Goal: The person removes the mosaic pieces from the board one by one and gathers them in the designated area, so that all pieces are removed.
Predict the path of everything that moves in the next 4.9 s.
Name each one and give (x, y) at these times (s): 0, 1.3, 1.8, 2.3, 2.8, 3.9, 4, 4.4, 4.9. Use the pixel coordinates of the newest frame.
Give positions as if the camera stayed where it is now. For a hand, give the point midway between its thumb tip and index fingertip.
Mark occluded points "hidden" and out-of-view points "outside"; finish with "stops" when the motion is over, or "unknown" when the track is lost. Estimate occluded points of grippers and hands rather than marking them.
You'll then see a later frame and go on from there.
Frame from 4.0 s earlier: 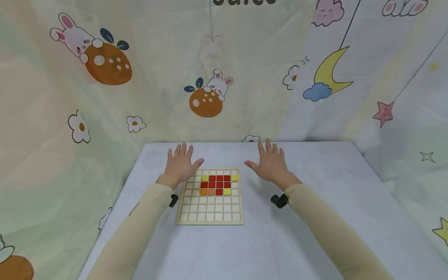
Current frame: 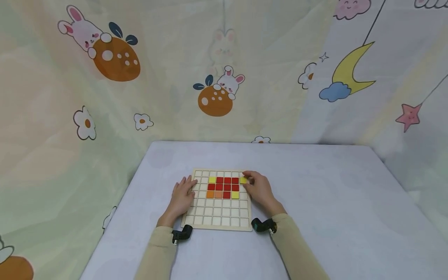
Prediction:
yellow square tile: (244, 180) (243, 180) (243, 180) (252, 178) (259, 177) stops
right hand: (245, 179) (244, 181) (244, 180) (252, 178) (259, 177) stops

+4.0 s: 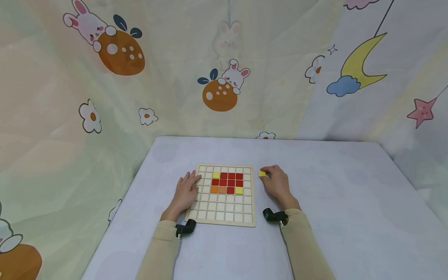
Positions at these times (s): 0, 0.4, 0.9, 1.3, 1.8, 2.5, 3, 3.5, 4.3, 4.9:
right hand: (263, 174) (264, 173) (264, 172) (255, 175) (245, 181) (241, 193) (241, 194) (241, 194) (240, 193) (242, 188)

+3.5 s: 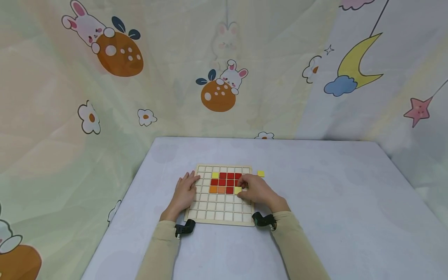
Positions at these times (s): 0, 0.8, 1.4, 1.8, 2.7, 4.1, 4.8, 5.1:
yellow square tile: (238, 190) (238, 190) (240, 186) (251, 178) (266, 172) (270, 173) stops
right hand: (239, 193) (239, 193) (241, 188) (252, 180) (268, 172) (273, 175) (274, 173) (271, 170)

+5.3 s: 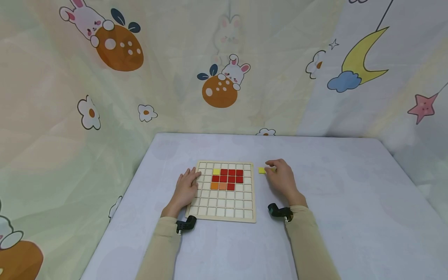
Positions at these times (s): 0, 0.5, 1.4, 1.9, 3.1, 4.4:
red square tile: (239, 180) (239, 180) (239, 180) (239, 180) (239, 179) (252, 173)
right hand: (268, 166) (254, 171) (245, 177) (243, 180) (239, 180) (252, 174)

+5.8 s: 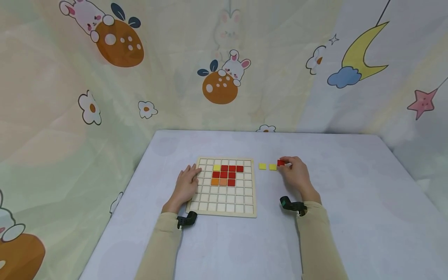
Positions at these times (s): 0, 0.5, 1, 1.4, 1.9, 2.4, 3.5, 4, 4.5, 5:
right hand: (283, 163) (287, 166) (286, 167) (287, 167) (286, 167) (275, 163) (244, 170) (242, 169) stops

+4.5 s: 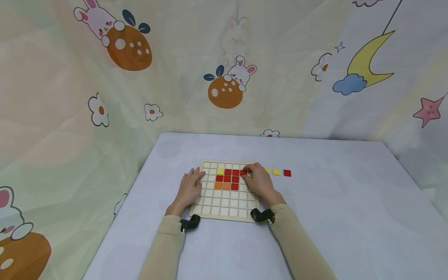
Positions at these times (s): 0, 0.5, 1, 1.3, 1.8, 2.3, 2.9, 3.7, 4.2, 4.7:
red square tile: (244, 173) (243, 173) (245, 171) (249, 171) (258, 171) (276, 168) (289, 168) (297, 171) stops
right hand: (244, 174) (244, 173) (246, 172) (249, 171) (258, 171) (278, 169) (292, 168) (300, 172) stops

